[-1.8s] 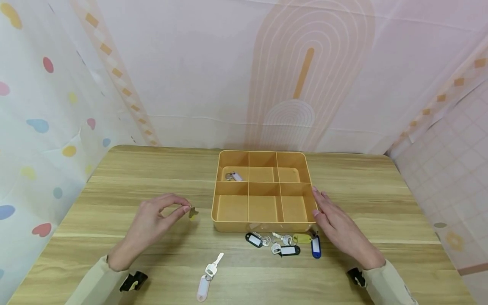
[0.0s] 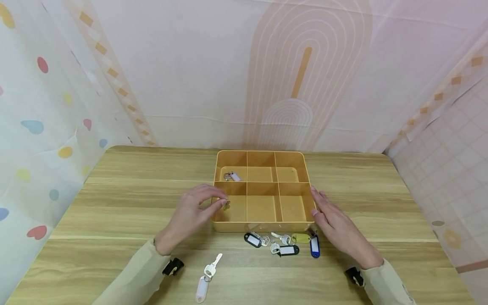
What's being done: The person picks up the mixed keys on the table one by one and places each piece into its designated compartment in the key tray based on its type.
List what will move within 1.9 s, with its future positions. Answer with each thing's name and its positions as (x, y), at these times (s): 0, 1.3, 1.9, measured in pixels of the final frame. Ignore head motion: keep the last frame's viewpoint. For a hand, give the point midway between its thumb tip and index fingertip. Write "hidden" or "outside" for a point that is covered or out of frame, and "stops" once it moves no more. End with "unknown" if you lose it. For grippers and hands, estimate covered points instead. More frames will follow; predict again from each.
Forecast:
key with yellow tag: (226, 204) (233, 212) (233, 212)

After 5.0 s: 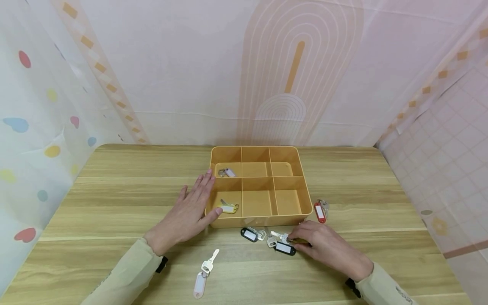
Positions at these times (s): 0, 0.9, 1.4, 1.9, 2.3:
key with yellow tag: (286, 237) (291, 241) (292, 236) (286, 229) (270, 216)
right hand: (279, 242) (281, 236) (280, 231) (274, 224) (261, 212)

